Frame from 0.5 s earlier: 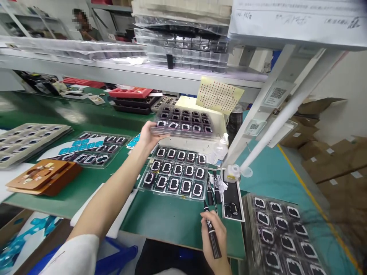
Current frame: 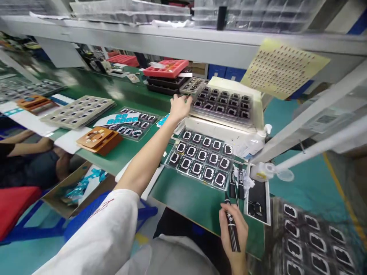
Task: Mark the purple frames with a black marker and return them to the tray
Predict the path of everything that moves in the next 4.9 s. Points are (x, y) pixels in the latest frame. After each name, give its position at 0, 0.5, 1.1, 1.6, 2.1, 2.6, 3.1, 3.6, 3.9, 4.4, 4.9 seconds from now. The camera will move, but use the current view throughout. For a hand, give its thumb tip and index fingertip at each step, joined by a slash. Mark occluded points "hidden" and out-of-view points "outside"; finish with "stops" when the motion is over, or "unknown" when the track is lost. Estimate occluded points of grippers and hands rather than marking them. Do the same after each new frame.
black marker: (231, 228) (231, 226) (231, 226) (232, 227) (225, 225) stops
small purple frame: (185, 163) (185, 163) (185, 163) (185, 166) (203, 192) (205, 199) stops
left hand: (190, 99)/(189, 102) (177, 158)/(175, 155) (186, 167)/(185, 162) (191, 171)/(189, 157) (209, 203)/(206, 186) (205, 204)/(210, 192) stops

